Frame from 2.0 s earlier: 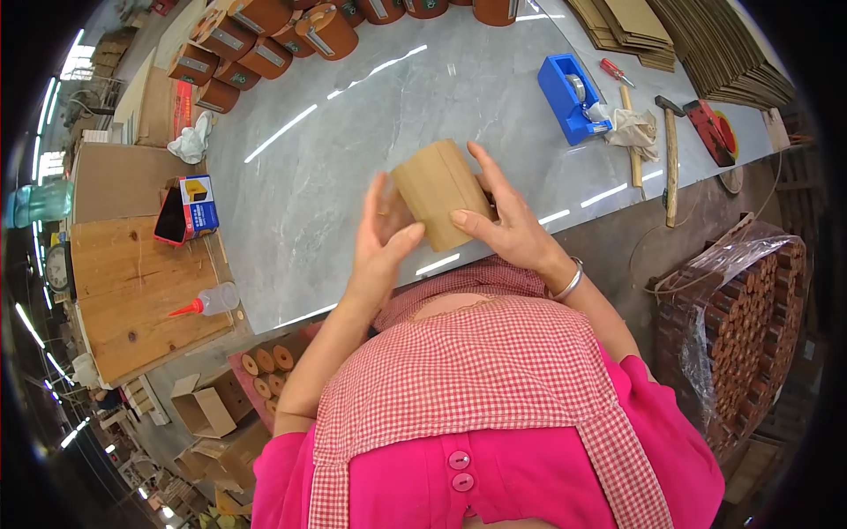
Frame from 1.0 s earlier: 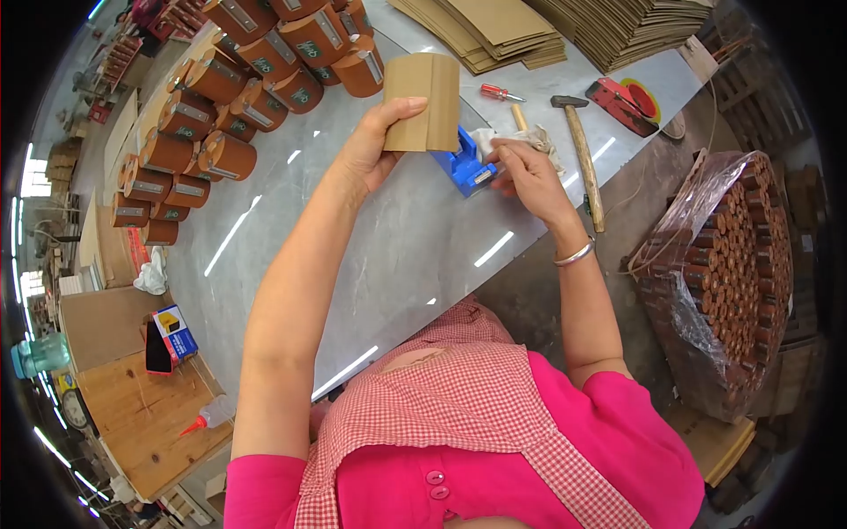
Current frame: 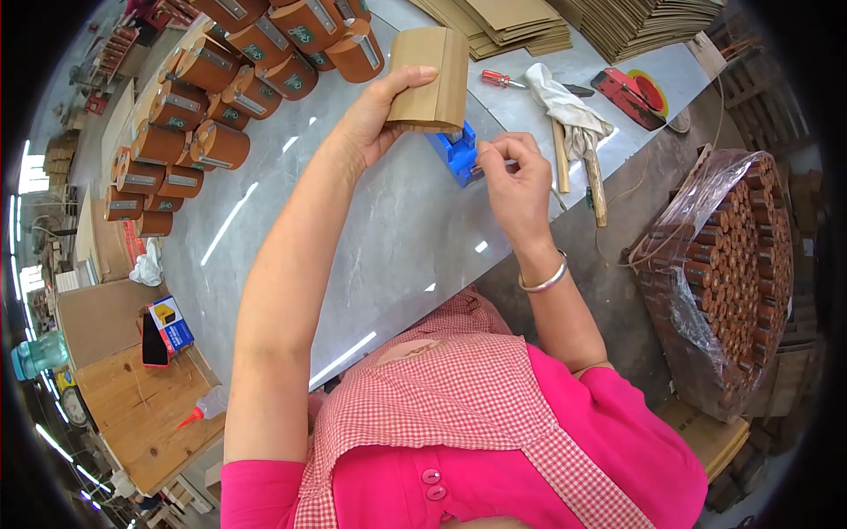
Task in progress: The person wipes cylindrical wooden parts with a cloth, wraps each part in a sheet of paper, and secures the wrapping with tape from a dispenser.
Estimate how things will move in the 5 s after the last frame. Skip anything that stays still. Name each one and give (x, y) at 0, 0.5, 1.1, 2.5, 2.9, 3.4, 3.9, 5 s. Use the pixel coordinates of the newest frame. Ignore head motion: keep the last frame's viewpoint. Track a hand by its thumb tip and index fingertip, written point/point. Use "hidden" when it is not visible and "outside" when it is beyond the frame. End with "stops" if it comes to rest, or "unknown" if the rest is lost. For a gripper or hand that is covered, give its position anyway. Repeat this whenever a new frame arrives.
paper-wrapped wooden cylinder: (429, 79) (425, 83) (400, 159) (318, 278) (291, 430) (324, 431) (311, 403) hidden
left hand: (431, 66)/(433, 75) (432, 73)/(431, 77) (429, 185)/(403, 116) (304, 276)/(336, 236) (283, 444)/(283, 412) (323, 426)/(319, 437) (307, 422)/(302, 403) (330, 400)/(321, 386)
right hand: (482, 146)/(486, 156) (488, 182)/(486, 198) (432, 158)/(455, 170) (331, 257)/(360, 250) (337, 347)/(339, 341) (355, 360)/(356, 354) (348, 353)/(352, 350) (338, 363)/(344, 354)

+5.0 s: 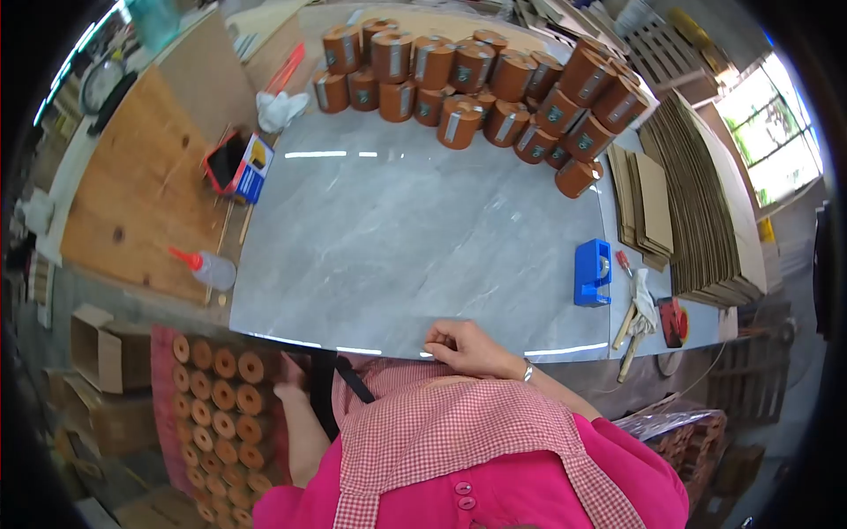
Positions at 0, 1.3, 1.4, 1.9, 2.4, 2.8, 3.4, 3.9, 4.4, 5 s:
brown wooden cylinder with metal strips: hidden (504, 286) (499, 311) (489, 280) (490, 285) (490, 288) (484, 270) (491, 287) (473, 254) (483, 273)
white cloth: (643, 304) (643, 304) (643, 304) (639, 291) (501, 265) (529, 232) (462, 314) (528, 228) (469, 317) (515, 214)
left hand: (275, 369)/(279, 352) (488, 287)/(490, 252) (486, 285)/(497, 283) (469, 244)/(498, 259) (494, 255)/(503, 265) (479, 252)/(495, 266) (463, 241)/(504, 264) (479, 245)/(499, 259) (444, 214)/(486, 238) (463, 232)/(490, 246)
right hand: (428, 348)/(433, 345) (513, 307)/(535, 250) (517, 315)/(527, 266) (637, 306)/(640, 296) (497, 277)/(503, 270) (531, 209)/(532, 220) (493, 326)/(483, 321) (524, 221)/(524, 207) (486, 332)/(483, 323) (500, 239)/(501, 229)

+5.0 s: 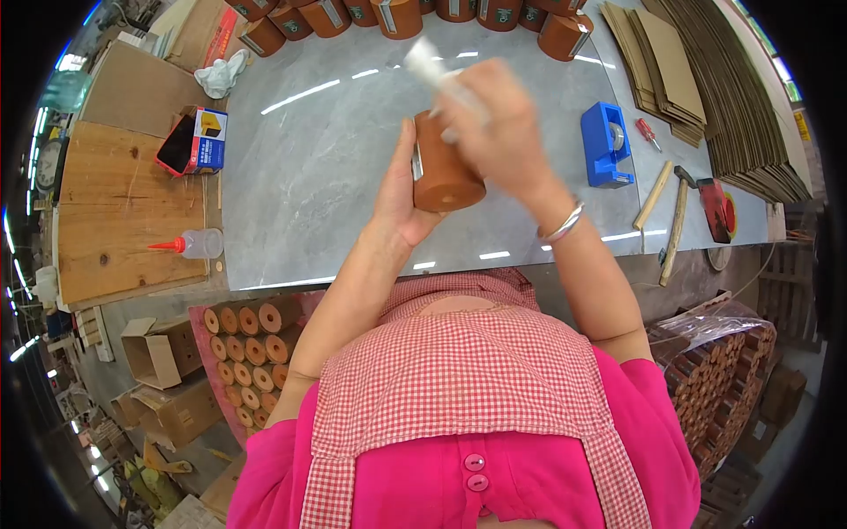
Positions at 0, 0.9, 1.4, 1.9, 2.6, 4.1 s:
brown wooden cylinder with metal strips: (446, 164) (442, 157) (438, 131) (433, 145) (426, 163) (388, 154)
white cloth: (443, 82) (406, 187) (397, 158) (354, 203) (380, 81) (290, 216)
left hand: (403, 123)/(451, 131) (404, 143)/(446, 144) (411, 124)/(442, 119) (387, 139)/(426, 120) (372, 155)/(420, 143) (342, 148)/(369, 122)
right hand: (439, 118)/(436, 106) (458, 209)/(434, 205) (446, 187)/(426, 173) (411, 185)/(387, 161) (418, 81)/(415, 63) (356, 155)/(337, 140)

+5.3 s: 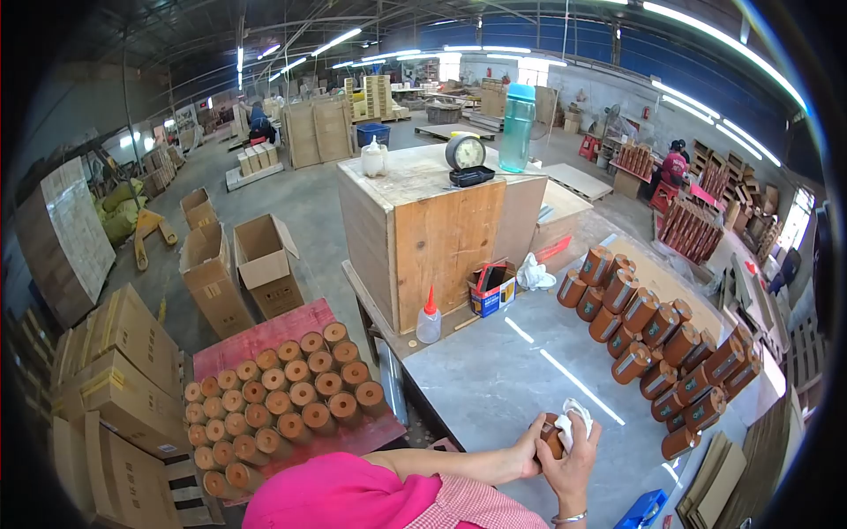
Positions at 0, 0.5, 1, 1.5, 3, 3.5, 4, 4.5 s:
brown wooden cylinder with metal strips: (555, 435) (596, 451) (587, 466) (588, 441) (570, 374) (568, 406) (562, 410) (565, 415)
white cloth: (573, 421) (632, 445) (623, 462) (622, 435) (557, 418) (592, 395) (619, 396) (624, 402)
left hand: (542, 414)/(564, 421) (567, 433)/(568, 426) unknown
right hand: (539, 446)/(572, 414) (600, 465)/(636, 440) (589, 482)/(627, 455) (588, 458)/(624, 428) (570, 453)/(578, 430) (598, 414)/(603, 397) (626, 406)/(626, 399) (627, 404)/(629, 394)

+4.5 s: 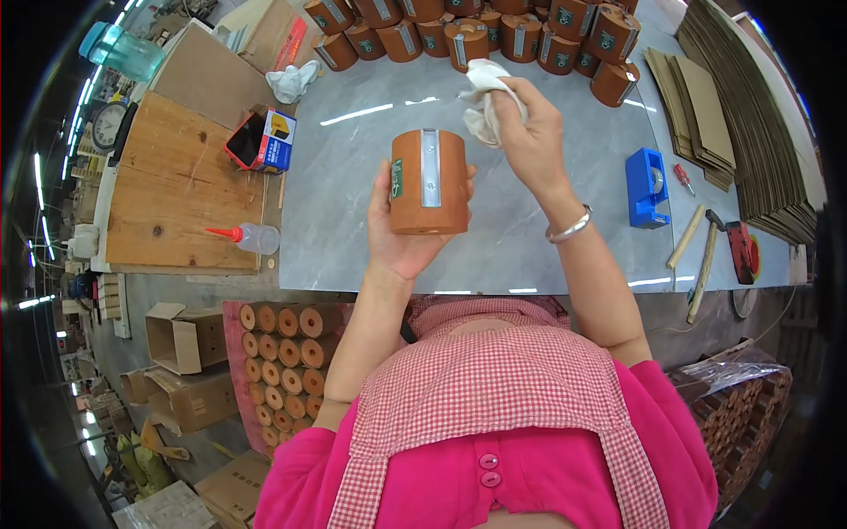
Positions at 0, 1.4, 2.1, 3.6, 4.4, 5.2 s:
brown wooden cylinder with metal strips: (429, 183) (445, 184) (449, 213) (456, 200) (447, 205) (445, 178)
white cloth: (487, 99) (453, 98) (427, 171) (465, 134) (485, 130) (495, 221)
left hand: (372, 164)/(449, 150) (404, 157)/(456, 143) (408, 169)/(457, 157) (416, 167)/(473, 166) (403, 178)/(473, 176) (402, 157)/(466, 153)
right hand: (493, 98)/(485, 84) (482, 154)/(476, 98) (449, 203)/(454, 196) (451, 141)/(468, 129) (469, 133)/(482, 122) (479, 223)/(493, 208)

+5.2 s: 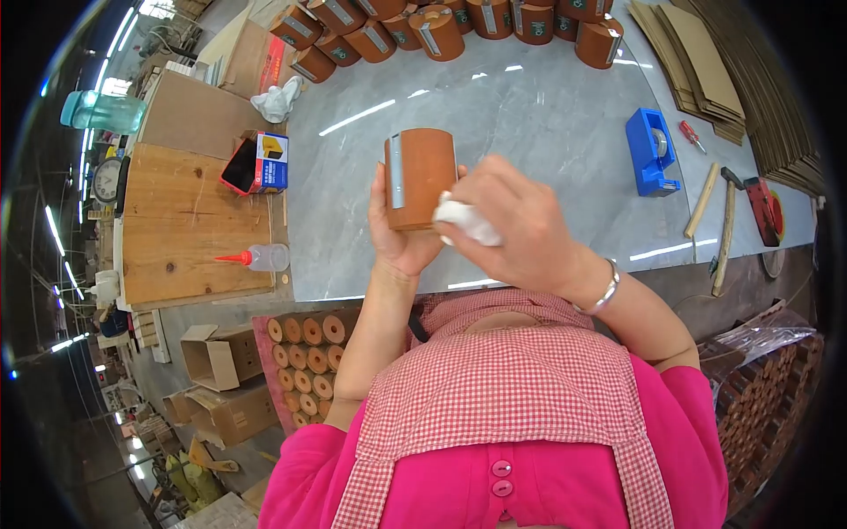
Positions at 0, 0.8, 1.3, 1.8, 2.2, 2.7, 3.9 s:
brown wooden cylinder with metal strips: (421, 179) (442, 183) (461, 189) (473, 206) (482, 198) (464, 189) (403, 233)
white cloth: (464, 220) (456, 263) (506, 161) (690, 149) (696, 180) stops
brown paper sheet: (707, 61) (707, 61) (707, 61) (707, 61) (707, 61) (700, 50) (471, 186)
left hand: (372, 166)/(439, 148) (406, 167)/(453, 164) (489, 230)/(451, 151) (473, 235)/(453, 180) (480, 217)/(463, 173) (462, 191)/(455, 159) (398, 243)/(399, 205)
right hand: (447, 225)/(458, 207) (456, 260)/(463, 251) (485, 162)/(501, 143) (687, 123)/(698, 125) (695, 196)/(712, 190) (703, 85)/(728, 84) (526, 272)/(525, 226)

